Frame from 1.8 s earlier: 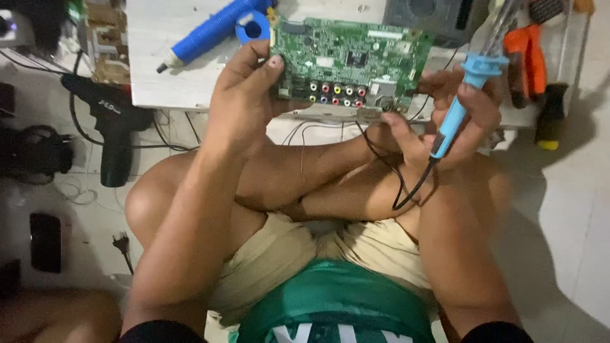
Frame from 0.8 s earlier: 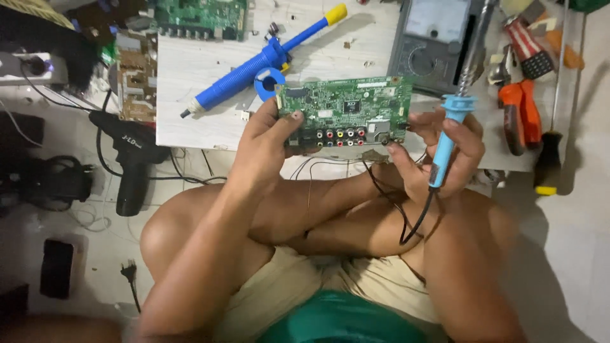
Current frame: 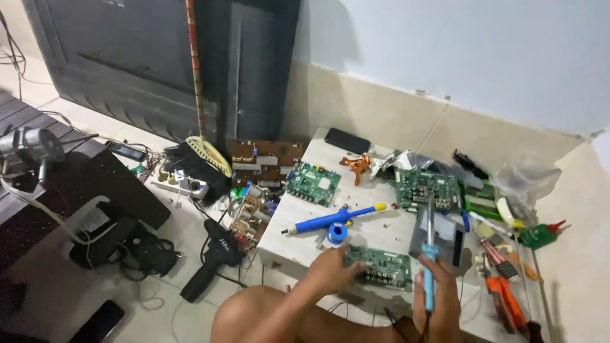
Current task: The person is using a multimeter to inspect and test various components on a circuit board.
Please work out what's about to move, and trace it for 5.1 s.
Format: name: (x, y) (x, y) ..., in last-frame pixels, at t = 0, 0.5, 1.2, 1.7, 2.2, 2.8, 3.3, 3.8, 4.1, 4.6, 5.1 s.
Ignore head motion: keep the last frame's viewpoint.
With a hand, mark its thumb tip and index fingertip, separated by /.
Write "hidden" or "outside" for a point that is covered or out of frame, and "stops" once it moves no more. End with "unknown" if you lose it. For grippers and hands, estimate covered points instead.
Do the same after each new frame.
light blue soldering iron: (430, 265) (369, 240) (287, 158) (287, 159) (289, 159) (296, 171) stops
left hand: (360, 267)/(345, 251) (366, 263)/(372, 257) (287, 173)/(279, 177) (288, 171)/(278, 175) (291, 172)/(286, 173) (321, 203)/(312, 196) outside/(428, 326) (358, 309)/(360, 302) (375, 293)/(378, 278) (447, 298)/(439, 286) (389, 298)/(390, 289)
right hand: (417, 280)/(423, 262) (378, 279)/(368, 247) (457, 295)/(461, 277) (460, 290)/(466, 274) (456, 286)/(465, 275) (428, 289)/(434, 295) (447, 291)/(440, 284) (475, 288)/(471, 275) (484, 288)/(469, 276) (400, 336)/outside (459, 332)/(433, 330)

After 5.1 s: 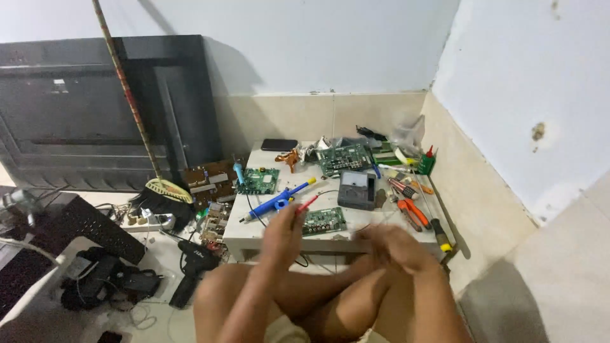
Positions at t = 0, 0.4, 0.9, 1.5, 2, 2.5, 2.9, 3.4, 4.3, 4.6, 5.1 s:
red multimeter probe: (307, 204) (325, 240) (311, 242) (290, 219) (278, 206) (292, 211) (298, 217) (300, 226) stops
black multimeter probe: hidden hidden hidden (368, 213) (358, 215) (348, 216) (348, 217) (334, 220) stops
left hand: (303, 213)/(307, 211) (326, 239)/(326, 232) (324, 240)/(314, 235) (299, 215)/(299, 218) (291, 198)/(295, 196) (304, 206)/(304, 203) (307, 216)/(308, 210) (308, 225)/(306, 221) stops
right hand: (367, 231)/(355, 239) (323, 235)/(318, 207) (322, 247)/(317, 250) (351, 217)/(353, 209) (324, 238)/(335, 233) (343, 212)/(335, 213) (340, 214)/(337, 215) (323, 217)/(324, 218) stops

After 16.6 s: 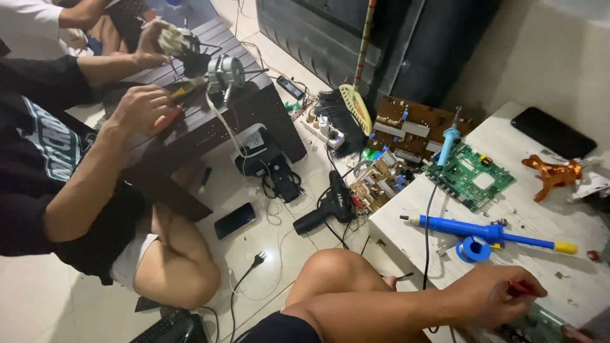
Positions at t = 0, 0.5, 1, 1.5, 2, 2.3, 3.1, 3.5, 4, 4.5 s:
red multimeter probe: (522, 288) (518, 295) (526, 291) (471, 285) (487, 290) (487, 299) (493, 305) stops
left hand: (525, 306)/(537, 296) (518, 306)/(533, 300) (529, 305)/(540, 298) (488, 300)/(507, 293) (505, 304)/(510, 293) (508, 310)/(513, 302) (504, 315)/(515, 310) (509, 317)/(518, 310) (501, 314)/(509, 308) (502, 317)/(511, 311)

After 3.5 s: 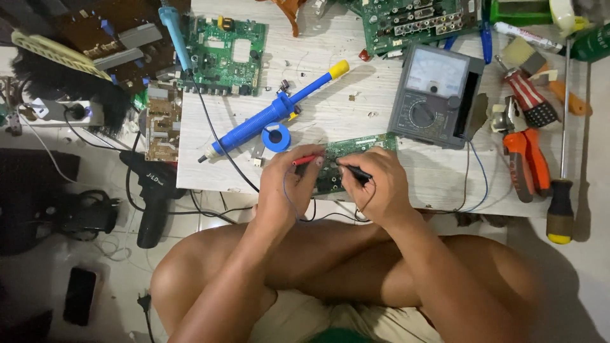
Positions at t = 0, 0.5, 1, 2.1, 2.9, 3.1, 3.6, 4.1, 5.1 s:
black multimeter probe: (357, 171) (355, 172) (355, 173) (359, 171) (358, 172) (358, 171) (362, 171) (361, 171) (410, 158)
right hand: (343, 166)/(339, 163) (343, 164)/(339, 161) (344, 168)/(336, 163) (345, 167)/(340, 163) (344, 166)/(340, 162) (346, 165)/(341, 163) (349, 166)/(343, 162) (346, 165)/(342, 161) (389, 148)/(387, 144)

